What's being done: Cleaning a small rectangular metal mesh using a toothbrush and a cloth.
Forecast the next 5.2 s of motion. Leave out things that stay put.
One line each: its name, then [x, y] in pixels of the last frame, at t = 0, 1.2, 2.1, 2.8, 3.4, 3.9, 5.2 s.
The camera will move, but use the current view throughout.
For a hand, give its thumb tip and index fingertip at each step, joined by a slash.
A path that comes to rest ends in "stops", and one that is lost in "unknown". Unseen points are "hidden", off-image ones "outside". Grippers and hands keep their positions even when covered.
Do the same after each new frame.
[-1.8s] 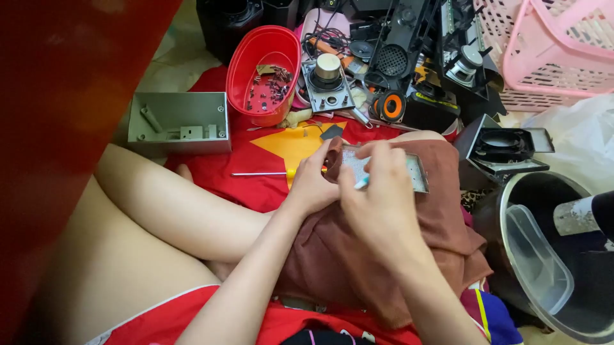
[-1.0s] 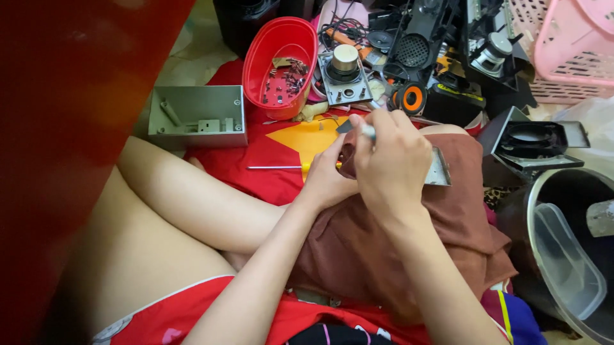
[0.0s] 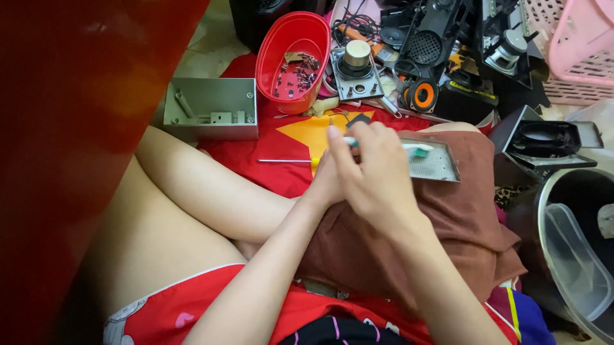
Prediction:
white and teal toothbrush: [407, 147] [369, 137] [364, 151] [349, 151] [347, 153] [386, 145] [395, 143]
rectangular silver metal mesh: [424, 161] [436, 162] [438, 163] [426, 162] [425, 162] [449, 166] [456, 169]
brown cloth: [379, 244] [382, 245] [387, 246] [389, 248] [391, 249] [400, 234] [400, 230]
left hand: [372, 171]/[365, 147] [367, 170]/[359, 149] [384, 180]/[369, 147] [381, 180]/[367, 137] [384, 179]/[368, 141] [380, 178]/[365, 141] [393, 180]/[374, 138]
right hand: [327, 136]/[346, 150] [345, 121]/[357, 151] [332, 143]/[348, 150] [316, 155]/[326, 157] [317, 160]/[328, 159] [354, 140]/[367, 143] [363, 140]/[375, 145]

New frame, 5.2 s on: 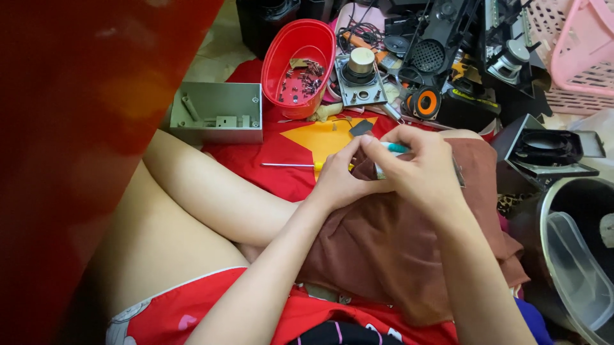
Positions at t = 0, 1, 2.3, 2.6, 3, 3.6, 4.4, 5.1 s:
white and teal toothbrush: [397, 149] [400, 152] [390, 146] [397, 146] [401, 146] [395, 157] [357, 148] [494, 165]
rectangular silver metal mesh: [459, 174] [381, 172] [451, 176] [381, 170] [381, 169] [380, 175] [438, 168] [413, 169]
brown cloth: [403, 235] [404, 237] [403, 239] [403, 239] [403, 237] [404, 237] [392, 245] [407, 237]
left hand: [396, 185]/[376, 144] [396, 183]/[376, 143] [390, 186]/[374, 147] [394, 182]/[376, 139] [394, 183]/[376, 138] [393, 186]/[376, 151] [383, 187]/[372, 156] [393, 192]/[368, 140]
right hand: [366, 146]/[377, 151] [367, 149]/[380, 155] [365, 134]/[379, 159] [373, 133]/[384, 155] [377, 132]/[389, 156] [366, 144]/[381, 162] [341, 155]/[353, 151] [553, 137]/[537, 145]

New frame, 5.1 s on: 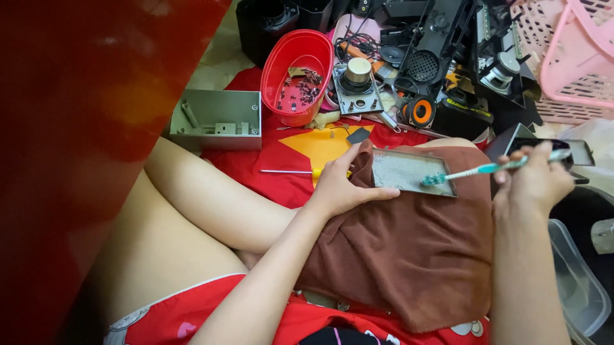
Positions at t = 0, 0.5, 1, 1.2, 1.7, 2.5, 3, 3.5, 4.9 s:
white and teal toothbrush: [489, 169] [435, 161] [438, 157] [444, 148] [447, 160] [447, 160] [457, 171] [448, 172] [447, 172]
left hand: [391, 195]/[366, 144] [389, 195]/[365, 146] [389, 194]/[367, 146] [390, 194]/[366, 147] [390, 193]/[369, 152] [389, 201]/[368, 149] [330, 172]/[341, 166] [358, 175]/[360, 182] [351, 177]/[341, 191]
right hand: [546, 142]/[530, 150] [479, 133]/[467, 141] [478, 133]/[477, 139] [486, 125]/[483, 133] [518, 131]/[491, 155] [518, 130]/[486, 155] [529, 142]/[501, 160] [515, 135]/[491, 160] [507, 124]/[480, 160]

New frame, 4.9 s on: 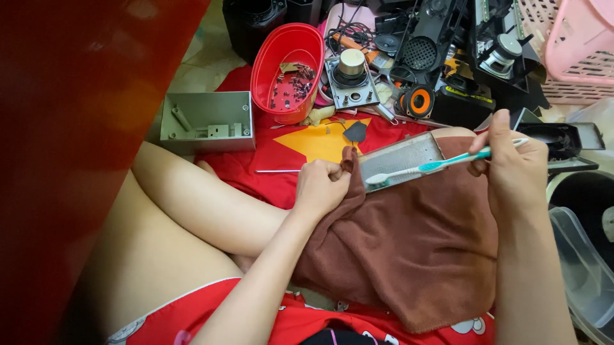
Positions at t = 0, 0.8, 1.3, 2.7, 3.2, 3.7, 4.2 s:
white and teal toothbrush: [443, 164] [471, 161] [461, 159] [468, 162] [475, 152] [468, 147] [432, 150]
left hand: [346, 173]/[337, 188] [351, 172]/[341, 187] [349, 167]/[349, 180] [349, 174]/[344, 187] stops
right hand: [504, 111]/[477, 150] [548, 105]/[523, 137] [530, 104]/[503, 145] [532, 111]/[514, 139] [543, 106]/[513, 140] [527, 102]/[503, 136] [472, 107]/[449, 135]

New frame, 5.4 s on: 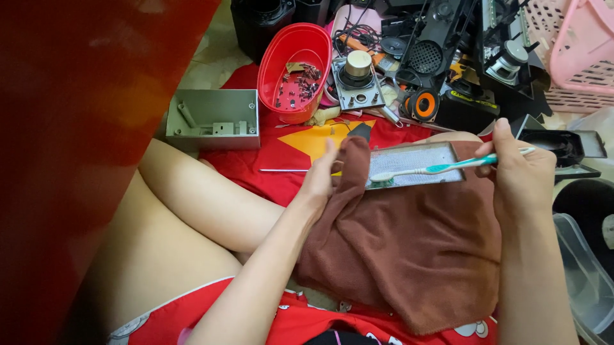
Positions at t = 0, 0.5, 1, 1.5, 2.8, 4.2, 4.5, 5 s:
white and teal toothbrush: [447, 168] [455, 148] [448, 159] [455, 163] [446, 159] [456, 154] [477, 156] [444, 154]
rectangular silver metal mesh: [413, 165] [411, 165] [409, 165] [409, 163] [410, 165] [388, 172] stops
left hand: [326, 141]/[350, 157] [331, 145]/[351, 140] [361, 169]/[354, 151] [368, 176]/[353, 150] [368, 177]/[354, 151] [336, 162]/[340, 148] [336, 162]/[341, 151] [340, 166]/[342, 148]
right hand: [505, 121]/[484, 149] [526, 114]/[487, 141] [516, 121]/[485, 150] [514, 118]/[485, 152] [506, 112]/[474, 147] [517, 117]/[489, 144] [547, 120]/[513, 151] [503, 116]/[479, 142]

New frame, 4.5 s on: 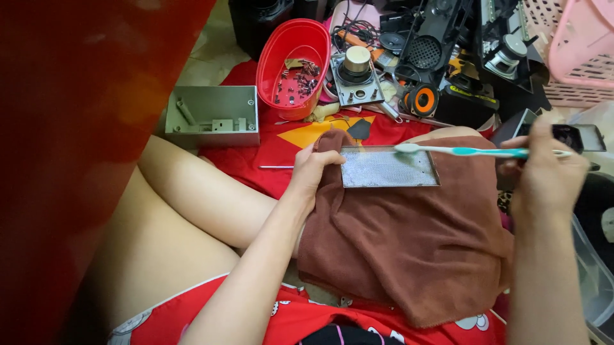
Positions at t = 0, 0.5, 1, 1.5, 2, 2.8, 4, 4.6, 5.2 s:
white and teal toothbrush: [478, 152] [444, 150] [493, 170] [495, 162] [486, 170] [434, 129] [415, 137] stops
rectangular silver metal mesh: [389, 167] [390, 165] [391, 165] [391, 163] [388, 164] [400, 160] [405, 159] stops
left hand: [336, 158]/[341, 147] [340, 162]/[342, 144] [342, 161]/[342, 146] [343, 161]/[344, 144] [338, 160]/[338, 145] [350, 162]/[348, 142] [367, 163]/[353, 144] stops
right hand: [548, 115]/[515, 147] [504, 112]/[480, 138] [561, 133]/[541, 154] [578, 130]/[534, 156] [567, 140]/[524, 166] [473, 84]/[466, 107] [444, 96]/[436, 121] stops

